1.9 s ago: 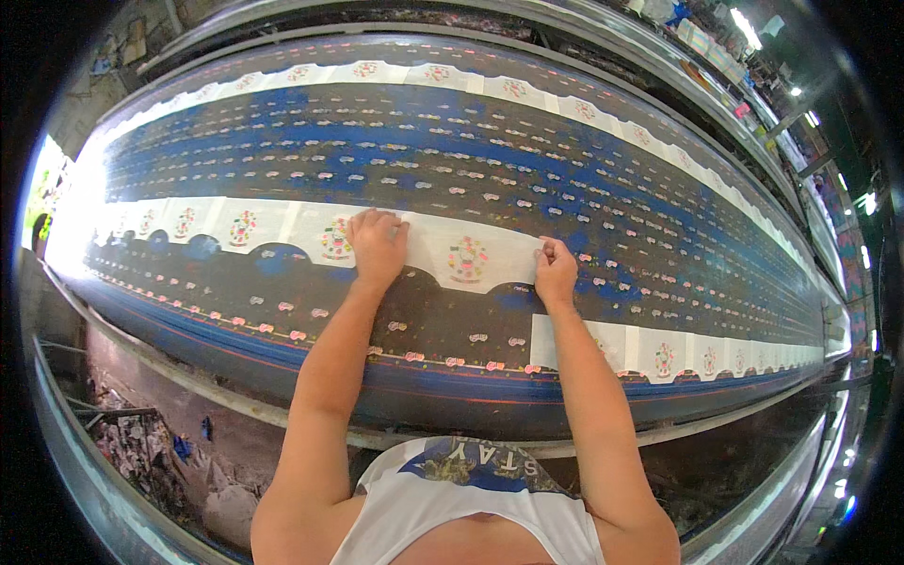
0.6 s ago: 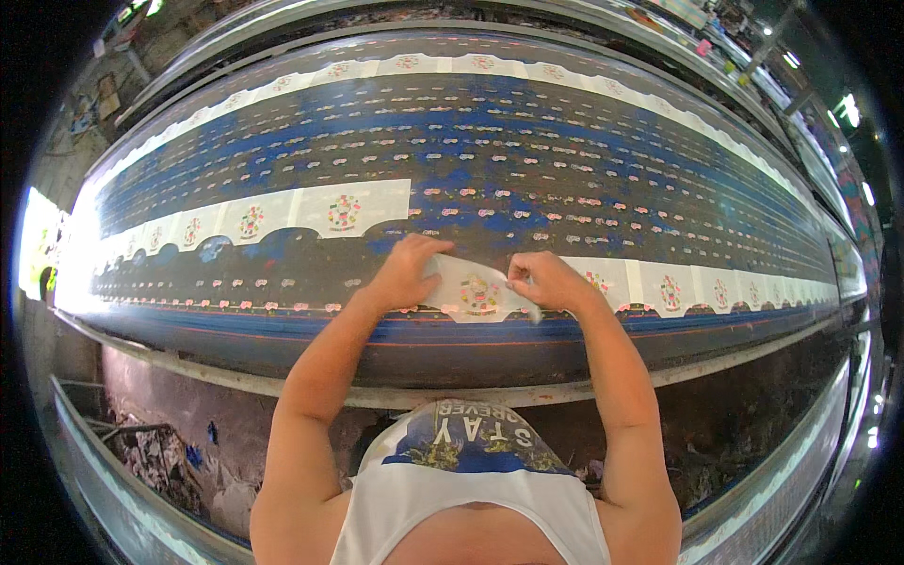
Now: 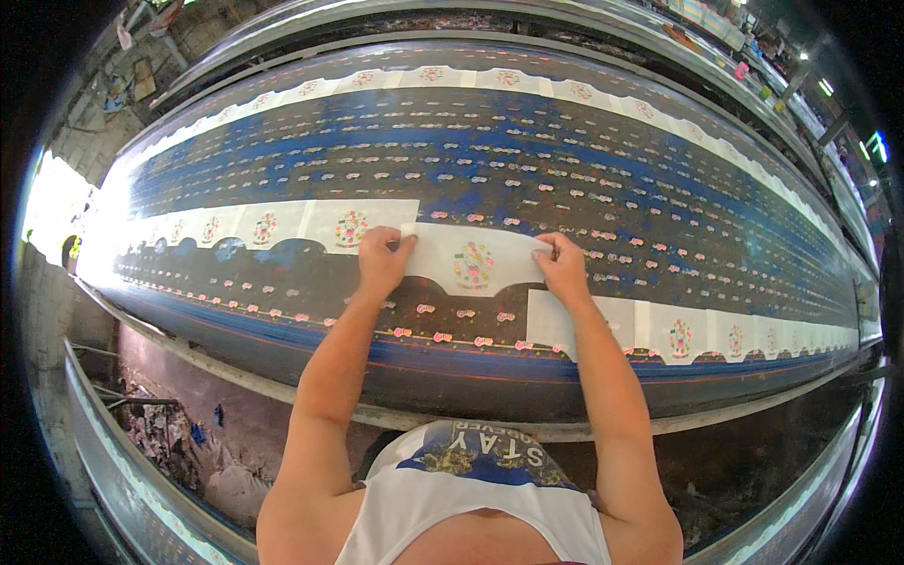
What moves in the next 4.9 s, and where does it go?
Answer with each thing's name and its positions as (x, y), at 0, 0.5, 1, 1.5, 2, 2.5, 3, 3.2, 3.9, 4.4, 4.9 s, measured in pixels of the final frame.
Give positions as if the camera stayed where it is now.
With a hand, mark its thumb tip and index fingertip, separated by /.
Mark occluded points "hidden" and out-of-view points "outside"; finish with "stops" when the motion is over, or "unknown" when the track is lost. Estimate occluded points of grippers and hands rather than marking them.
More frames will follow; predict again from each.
white fabric panel with colorful print: (473, 263) (468, 236) stops
white fabric panel with colorful print: (596, 323) (596, 323) (596, 323) (597, 333) (589, 303) (584, 252) stops
white fabric panel with colorful print: (679, 336) (679, 336) (679, 336) (679, 336) (679, 336) (679, 336) (679, 336) (679, 336) (681, 340) (668, 269) (670, 265)
left hand: (412, 238)/(402, 239) (411, 220)/(404, 203) (407, 219)/(401, 200) (532, 296)/(544, 280) (522, 271)/(513, 271) (519, 230)/(513, 219) (518, 226)/(502, 198) (524, 236)/(517, 207) (637, 316)/(637, 305) (617, 247)/(610, 245) (608, 247)/(600, 217)
right hand: (537, 256)/(538, 243) (552, 231)/(558, 221) (619, 287)/(622, 286) (622, 327)/(623, 322) (634, 294)/(633, 284) (633, 247)/(638, 240) (666, 261)/(665, 264) (690, 296)/(695, 297) (712, 331)/(708, 320) (692, 261)/(694, 249) (706, 255)/(703, 252)

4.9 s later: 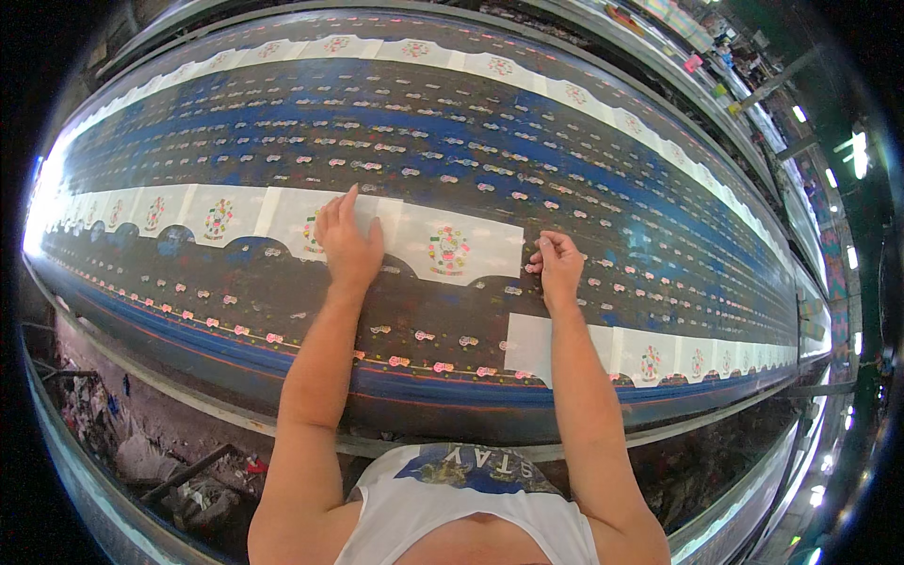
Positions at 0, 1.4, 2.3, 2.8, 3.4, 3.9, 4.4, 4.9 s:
white fabric panel with colorful print: (586, 352) (563, 305) (453, 248) stops
white fabric panel with colorful print: (650, 362) (650, 362) (650, 362) (653, 360) (660, 358) (656, 298) stops
left hand: (372, 222)/(352, 187) (500, 270)/(492, 247) (495, 240)/(495, 216) (594, 310)/(607, 298) (607, 319)/(600, 316) (598, 265)/(596, 261) (595, 266)/(599, 249) (628, 293)/(637, 281)
right hand: (543, 238)/(541, 234) (616, 293)/(616, 275) (644, 290)/(641, 287) (661, 342)/(662, 337) (678, 346)/(676, 338) (668, 285)/(668, 283) (673, 286)/(670, 285) (700, 336)/(702, 334)

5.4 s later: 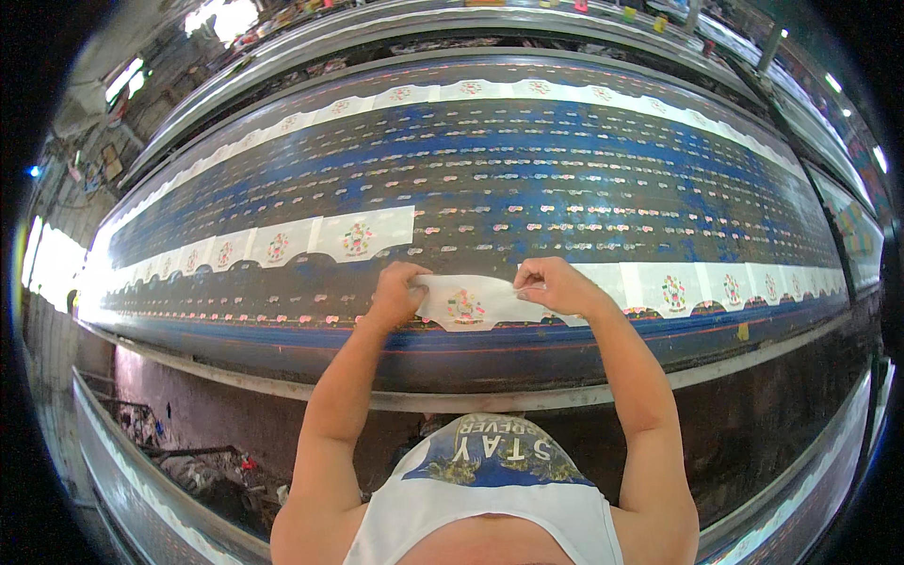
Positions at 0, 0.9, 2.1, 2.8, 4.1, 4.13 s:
white fabric panel with colorful print: (465, 304) (461, 229) stops
white fabric panel with colorful print: (593, 288) (593, 288) (586, 297) (575, 226) (472, 226) (472, 226)
left hand: (425, 288)/(427, 274) (407, 223)/(394, 206) (524, 280)/(525, 269) (511, 219)/(505, 215) (626, 278)/(631, 267) (624, 276)/(625, 266)
right hand: (520, 298)/(518, 286) (534, 218)/(539, 207) (624, 291)/(620, 282) (616, 222)/(619, 213) (700, 282)/(694, 273) (703, 279)/(696, 269)

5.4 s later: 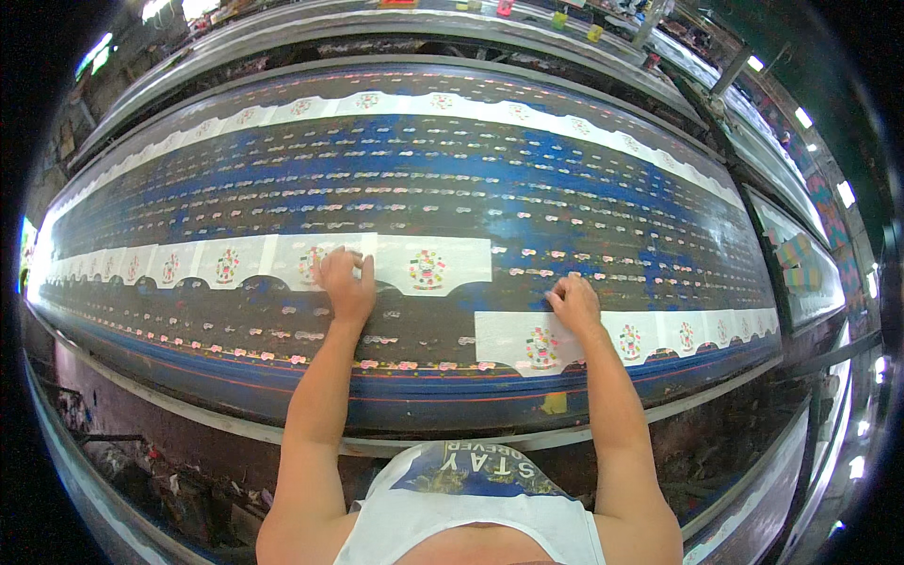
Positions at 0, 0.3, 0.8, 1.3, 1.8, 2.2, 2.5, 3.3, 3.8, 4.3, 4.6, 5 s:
white fabric panel with colorful print: (541, 345) (541, 345) (546, 336) (538, 273) stops
white fabric panel with colorful print: (629, 339) (629, 339) (629, 339) (629, 339) (629, 339) (629, 339) (628, 341) (620, 281) stops
left hand: (369, 260)/(361, 264) (446, 294)/(442, 292) (484, 310)/(479, 307) (473, 254)/(468, 249) (469, 254)/(464, 254) (516, 277)/(510, 283) (583, 322)/(592, 305) (566, 259)/(561, 258) (567, 261)/(563, 258) (618, 291)/(619, 294) (648, 325)/(661, 308) (646, 301)/(644, 299)
right hand: (548, 296)/(556, 296) (578, 323)/(579, 319) (590, 324)/(588, 313) (584, 262)/(585, 255) (609, 261)/(607, 262) (644, 315)/(646, 313) (642, 329)/(641, 325) (641, 270)/(643, 262) (653, 262)/(650, 260) (688, 318)/(689, 314) (692, 327)/(691, 323) (699, 312)/(695, 305)

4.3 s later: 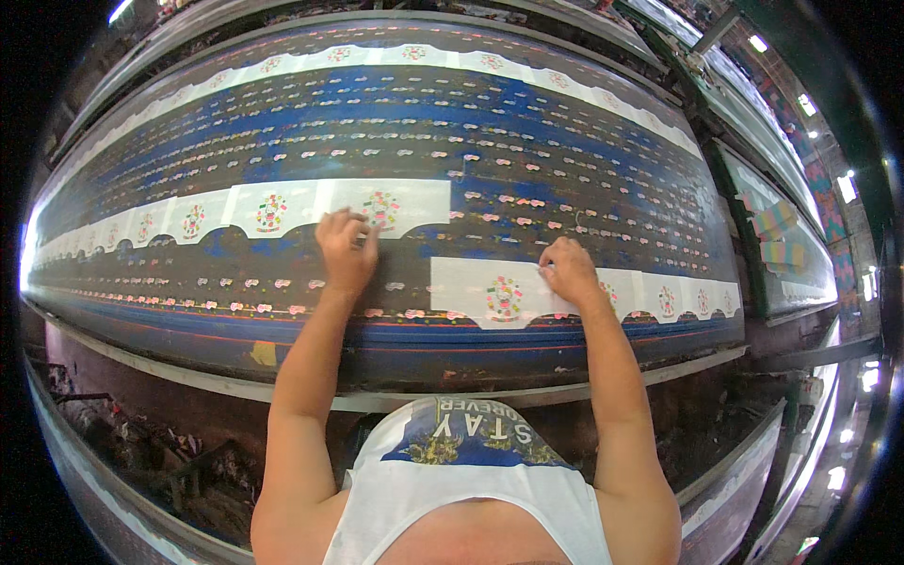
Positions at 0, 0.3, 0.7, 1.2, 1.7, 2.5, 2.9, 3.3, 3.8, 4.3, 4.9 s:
white fabric panel with colorful print: (504, 295) (501, 297) (507, 270) (496, 218) stops
white fabric panel with colorful print: (606, 295) (606, 295) (606, 295) (606, 295) (606, 295) (603, 305) (612, 280) (591, 231) stops
left hand: (374, 227)/(367, 231) (442, 274)/(461, 251) (435, 241)/(430, 238) (430, 196)/(423, 195) (431, 196)/(422, 177) (550, 282)/(568, 262) (550, 251)/(543, 255) (530, 204)/(525, 201) (526, 202)/(520, 186) (583, 226)/(578, 229) (623, 271)/(619, 267)
right hand: (542, 272)/(544, 266) (535, 284)/(536, 278) (555, 263)/(547, 252) (542, 213)/(549, 201) (570, 215)/(566, 216) (613, 302)/(611, 294) (633, 273)/(630, 265) (615, 226)/(616, 214) (630, 223)/(626, 220) (668, 280)/(668, 276) (682, 285)/(679, 274)

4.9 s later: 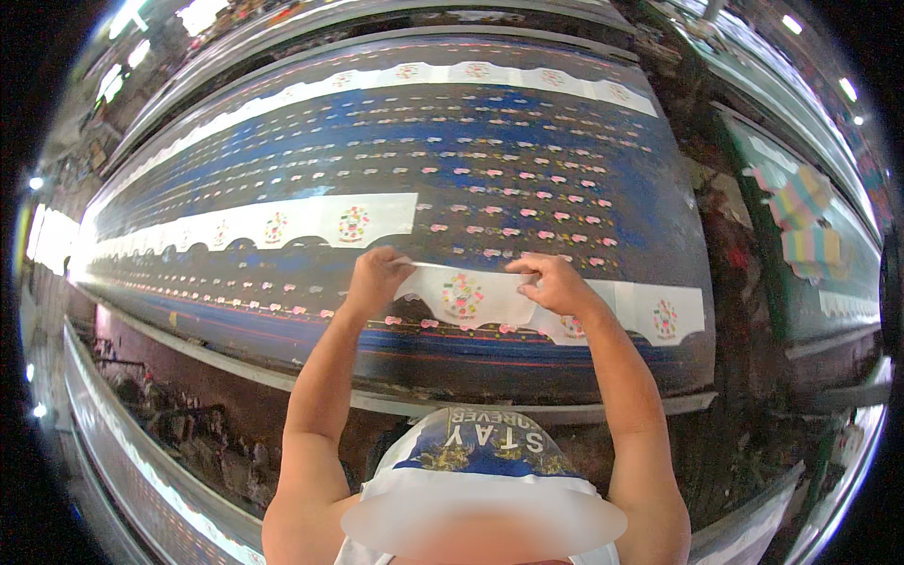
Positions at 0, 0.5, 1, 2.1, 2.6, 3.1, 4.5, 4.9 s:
white fabric panel with colorful print: (460, 295) (463, 230) (454, 228) stops
white fabric panel with colorful print: (572, 316) (572, 316) (572, 316) (580, 279) (571, 235) stops
white fabric panel with colorful print: (665, 316) (665, 316) (665, 316) (665, 316) (665, 316) (665, 316) (651, 261) (651, 251)
left hand: (405, 269)/(405, 265) (403, 212)/(399, 209) (397, 212)/(389, 205) (506, 247)/(497, 251) (500, 218)/(495, 216) (505, 217)/(491, 196) (594, 232)/(590, 229) (598, 224)/(597, 215)
right hand: (519, 287)/(514, 272) (529, 222)/(536, 209) (560, 223)/(559, 223) (623, 276)/(621, 264) (612, 232)/(620, 223) (669, 261)/(674, 253) (685, 263)/(684, 250) (702, 277)/(704, 262)

